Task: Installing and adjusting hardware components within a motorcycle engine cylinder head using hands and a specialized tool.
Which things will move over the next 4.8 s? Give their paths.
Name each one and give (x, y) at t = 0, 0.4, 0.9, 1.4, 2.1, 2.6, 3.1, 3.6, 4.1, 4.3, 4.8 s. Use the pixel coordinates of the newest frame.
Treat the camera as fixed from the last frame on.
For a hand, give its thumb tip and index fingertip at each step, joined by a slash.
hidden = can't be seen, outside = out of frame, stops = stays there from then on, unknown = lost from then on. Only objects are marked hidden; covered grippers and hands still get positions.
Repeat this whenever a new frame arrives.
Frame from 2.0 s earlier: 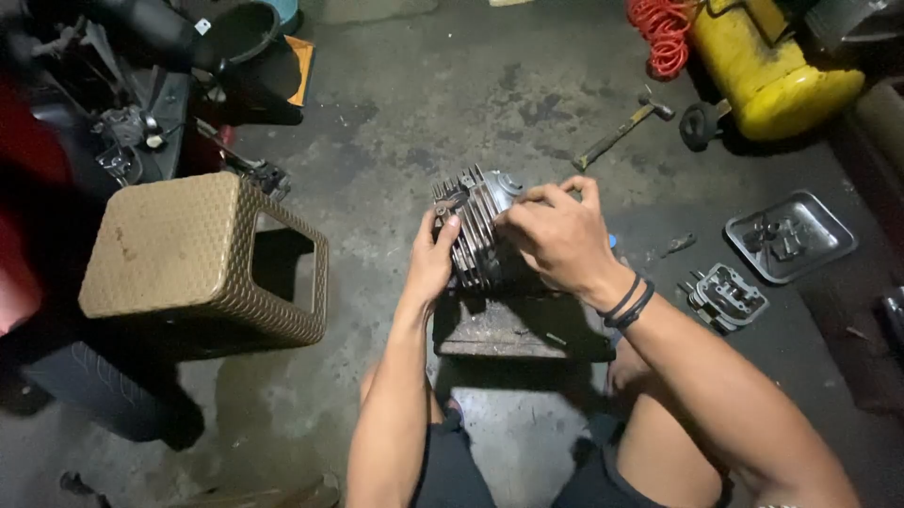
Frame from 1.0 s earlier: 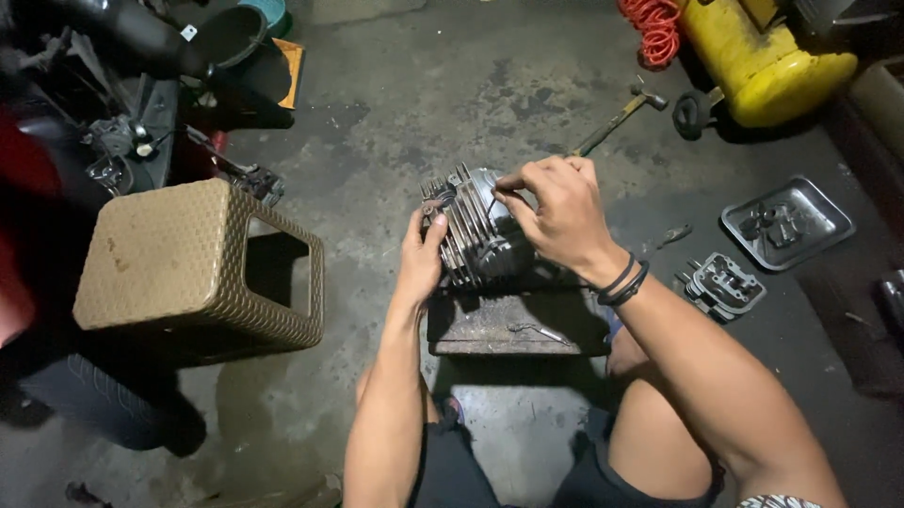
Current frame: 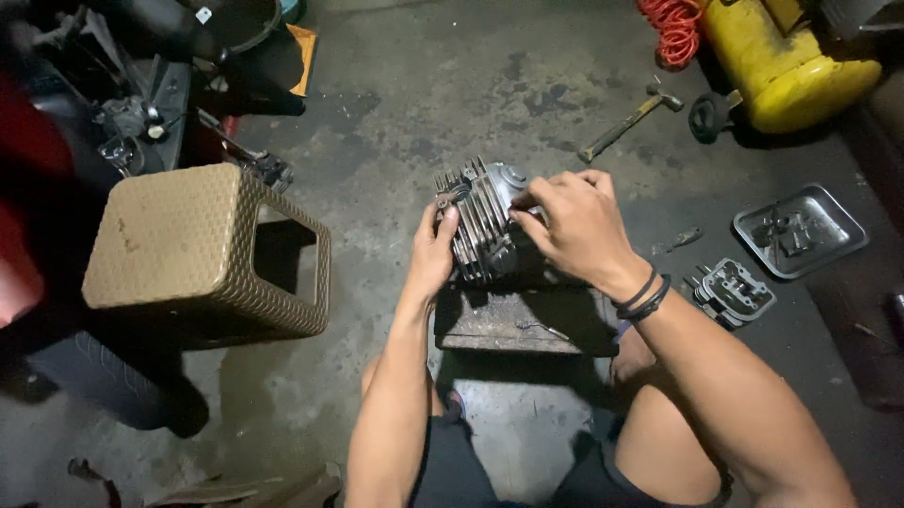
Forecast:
thin dark metal pick: (513, 214) (516, 216) (511, 214) (508, 211) (528, 221) (493, 262) (489, 270) (482, 255) (487, 252) (485, 248) (481, 243)
left hand: (456, 211)/(455, 196) (446, 211)/(456, 197) (443, 213)/(457, 197) (453, 217)/(456, 198) (458, 221)/(460, 208) (451, 230)/(456, 215) (450, 233)/(456, 217) (456, 231)/(461, 216) (455, 228)/(459, 211) stops
right hand: (522, 215)/(527, 205) (522, 216)/(529, 206) (522, 219)/(526, 210) (514, 221)/(519, 206) (538, 221)/(545, 220) (495, 271)/(498, 266) (492, 273)/(494, 277) (487, 261)/(487, 258) (493, 257)/(495, 257) (490, 256)/(490, 255) (485, 251)/(494, 242)

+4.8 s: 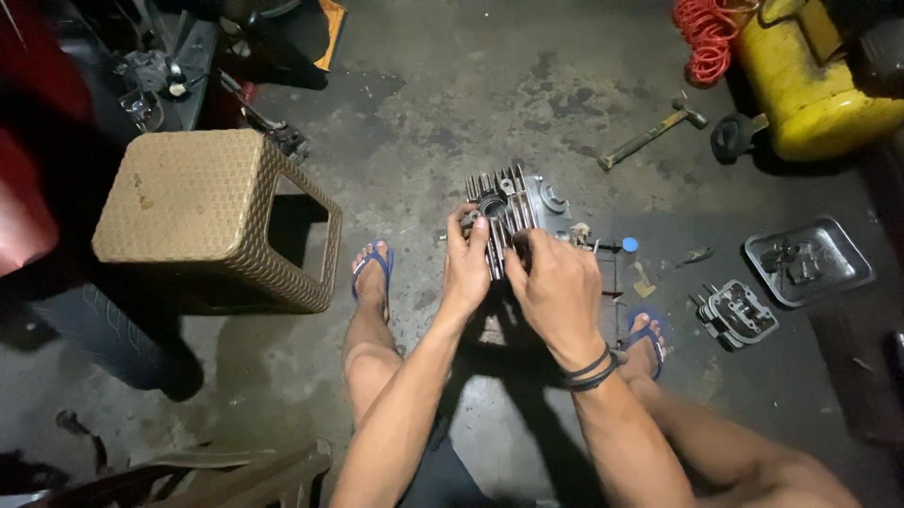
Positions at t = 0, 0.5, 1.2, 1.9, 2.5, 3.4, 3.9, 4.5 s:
left hand: (482, 222)/(476, 207) (480, 222)/(475, 205) (498, 226)/(493, 221) (495, 227)/(490, 225) (492, 227)/(491, 219) (482, 222)/(471, 191) stops

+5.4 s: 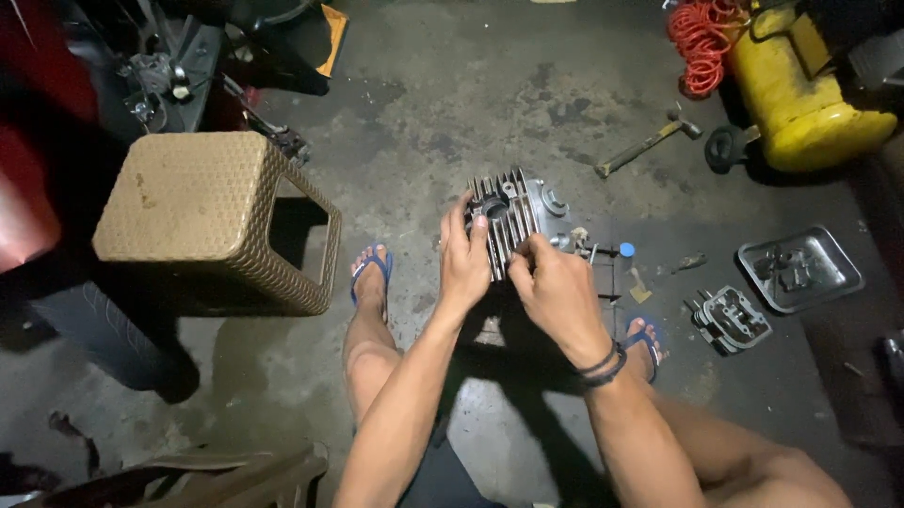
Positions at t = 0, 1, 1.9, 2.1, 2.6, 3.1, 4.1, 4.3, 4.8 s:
thin dark metal pick: (516, 250) (512, 234) (510, 242) (510, 240) (507, 236) (509, 239) (513, 232) (508, 236) (506, 215)
right hand: (521, 256)/(521, 257) (521, 240)/(523, 232) (511, 247)/(526, 253) (509, 244)/(526, 250) (509, 239)/(522, 244) (510, 241)/(524, 248) (520, 237)/(531, 248) (512, 240)/(526, 251) (511, 220)/(523, 229)

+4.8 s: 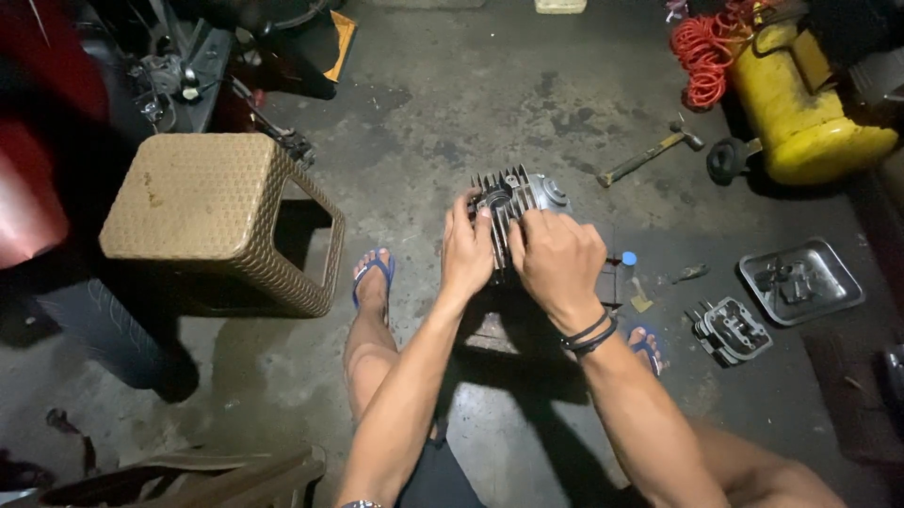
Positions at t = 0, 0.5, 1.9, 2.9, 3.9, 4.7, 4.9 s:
thin dark metal pick: (513, 217) (528, 227) (599, 292) (579, 322) stops
short silver wrench tool: hidden hidden (593, 273) (593, 260) (624, 210) (556, 255) (554, 251)
left hand: (486, 213)/(478, 189) (486, 212)/(478, 191) (482, 218)/(488, 201) (483, 221)/(488, 203) (509, 235)/(488, 207) (543, 271)/(511, 210) (546, 272)/(512, 210)
right hand: (517, 222)/(529, 232) (536, 233)/(550, 239) (598, 294)/(602, 290) (605, 275)/(595, 268) (613, 215)/(628, 211) (558, 257)/(563, 247) (560, 259)/(572, 248)

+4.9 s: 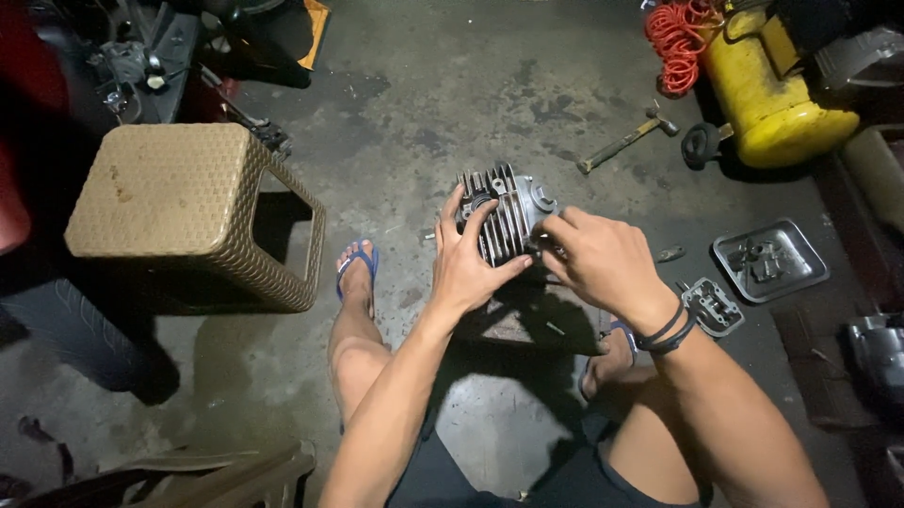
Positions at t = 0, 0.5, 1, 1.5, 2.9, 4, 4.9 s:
short silver wrench tool: (540, 243) (538, 252) hidden hidden hidden (505, 199) hidden
right hand: (545, 251)/(557, 240) (549, 262)/(548, 255) (535, 243)/(532, 242) (533, 227)/(526, 220) (522, 192)/(527, 185) (529, 193)/(519, 196) (518, 173)/(510, 177)

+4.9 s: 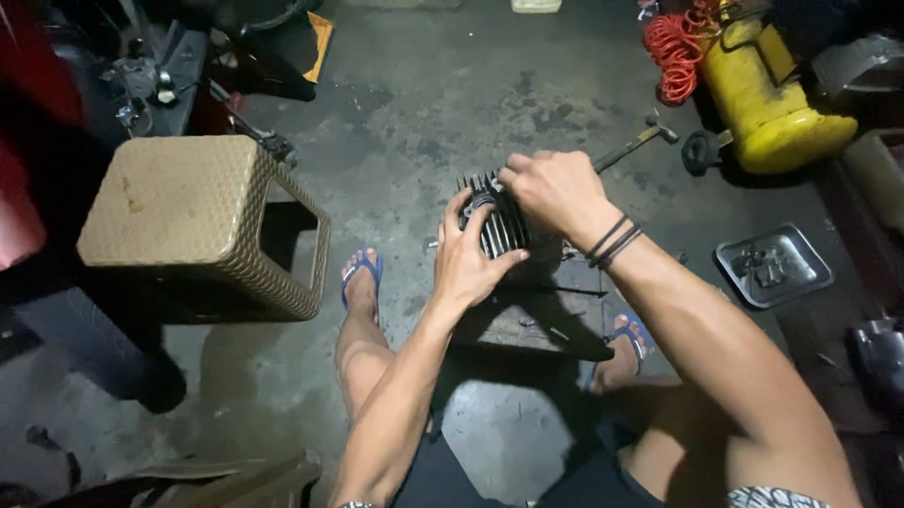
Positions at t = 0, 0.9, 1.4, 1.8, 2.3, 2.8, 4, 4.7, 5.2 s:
short silver wrench tool: hidden hidden (510, 209) (508, 200) hidden hidden (542, 271) (528, 249) (530, 263)
left hand: (525, 257)/(496, 209) (529, 256)/(497, 208) (523, 254)/(497, 205) (523, 253)/(495, 205) (522, 248)/(497, 202) (516, 244)/(492, 200) (504, 205)/(497, 177) (502, 210)/(500, 183) (502, 208)/(501, 183)
right hand: (522, 178)/(514, 182) (536, 186)/(533, 189) (540, 206)/(534, 212) (534, 191)/(525, 196) (542, 216)/(537, 220) (532, 225)/(535, 234) (540, 276)/(548, 273) (528, 249)/(533, 248) (534, 264)/(539, 268)

